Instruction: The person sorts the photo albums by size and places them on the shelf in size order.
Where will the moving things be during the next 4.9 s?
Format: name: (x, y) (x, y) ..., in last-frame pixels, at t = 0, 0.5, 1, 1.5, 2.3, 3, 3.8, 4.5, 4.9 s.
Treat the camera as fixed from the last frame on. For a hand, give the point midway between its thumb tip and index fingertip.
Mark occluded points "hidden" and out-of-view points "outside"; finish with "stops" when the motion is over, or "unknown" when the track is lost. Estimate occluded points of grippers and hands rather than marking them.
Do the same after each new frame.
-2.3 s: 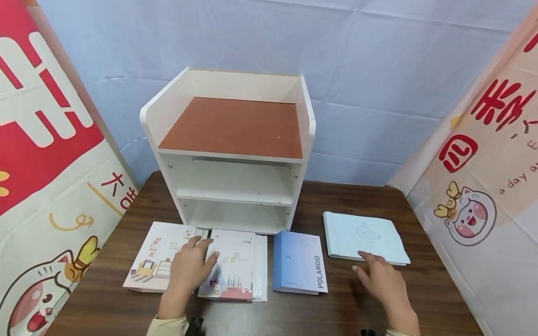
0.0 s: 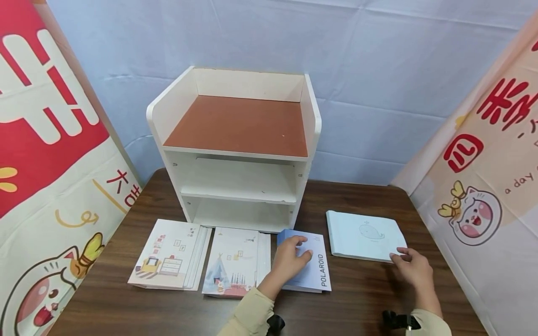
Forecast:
left hand: (315, 245) (331, 243) (338, 239) (339, 239) (345, 239) (346, 236) (342, 236) (345, 238) (345, 239)
right hand: (401, 251) (408, 248) (415, 244) (420, 245) (417, 248) (418, 253) (416, 251) (415, 254) (417, 256)

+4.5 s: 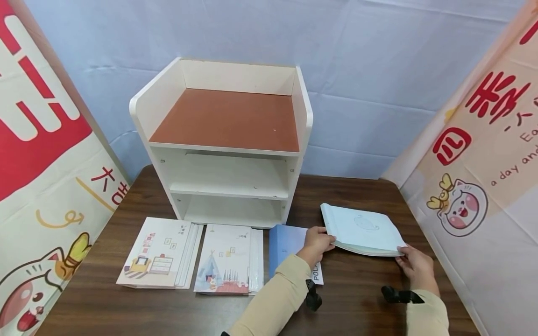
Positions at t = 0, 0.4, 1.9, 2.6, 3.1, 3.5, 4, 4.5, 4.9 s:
light blue whale photo album: (363, 230) (365, 232) (355, 240) (351, 246) (339, 251) (328, 252) (313, 250) (299, 245) (288, 243)
left hand: (337, 232) (337, 234) (320, 244) (312, 251) (298, 256) (287, 256) (273, 259) (257, 254) (245, 252)
right hand: (405, 246) (406, 249) (398, 258) (397, 263) (386, 268) (375, 267) (359, 264) (347, 261) (338, 262)

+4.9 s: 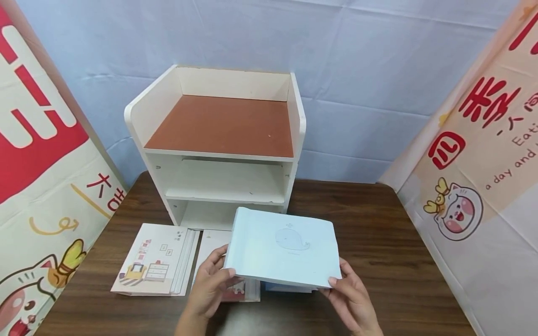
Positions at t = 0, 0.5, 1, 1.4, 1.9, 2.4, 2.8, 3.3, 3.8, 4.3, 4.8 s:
light blue whale photo album: (283, 247) (266, 242) (257, 234) (250, 227) (241, 213) (235, 202) (230, 193) (224, 180) (221, 164) (223, 152) (224, 144)
left hand: (241, 258) (220, 254) (209, 250) (199, 245) (188, 234) (180, 220) (172, 211) (162, 195) (157, 178) (160, 164) (168, 155)
right hand: (334, 267) (319, 260) (314, 253) (309, 246) (302, 233) (298, 222) (296, 212) (292, 200) (289, 182) (284, 166) (278, 154)

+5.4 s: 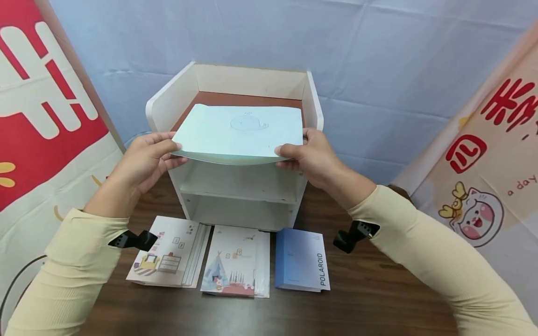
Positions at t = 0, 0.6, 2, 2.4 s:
light blue whale photo album: (240, 132) (240, 126) (241, 120) (238, 122)
left hand: (191, 140) (193, 134) (203, 119) (199, 119)
right hand: (288, 144) (282, 134) (285, 121) (282, 120)

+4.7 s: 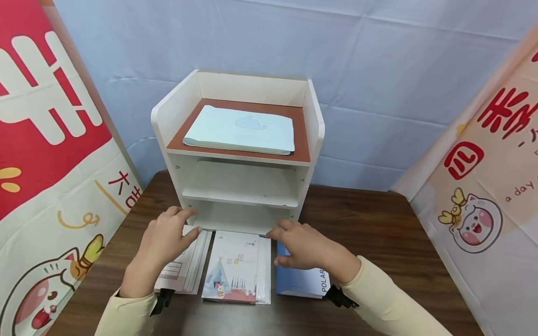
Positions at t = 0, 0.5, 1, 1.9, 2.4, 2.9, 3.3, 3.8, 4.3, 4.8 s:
left hand: (204, 220) (207, 235) (212, 249) (223, 265) (216, 270) (216, 279) stops
right hand: (277, 250) (277, 255) (275, 263) (271, 269) (267, 283) (262, 293) (263, 291) (265, 285) stops

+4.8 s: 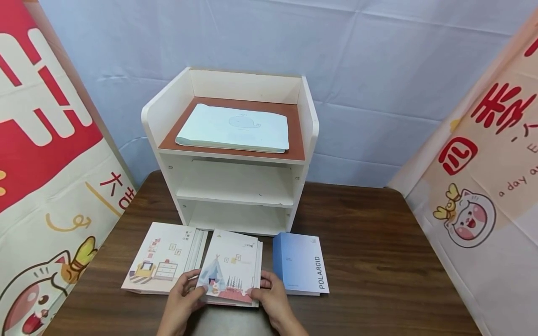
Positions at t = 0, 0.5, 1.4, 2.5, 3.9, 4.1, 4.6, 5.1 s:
white photo album with tent illustration: (230, 267) (231, 259) (217, 247) (212, 219) (208, 187) (209, 184) (207, 181) (205, 180)
left hand: (211, 277) (209, 274) (195, 272) (186, 243) (181, 206) (182, 202) (181, 197) (178, 197)
right hand: (261, 283) (262, 272) (253, 266) (250, 241) (241, 209) (240, 206) (237, 198) (231, 202)

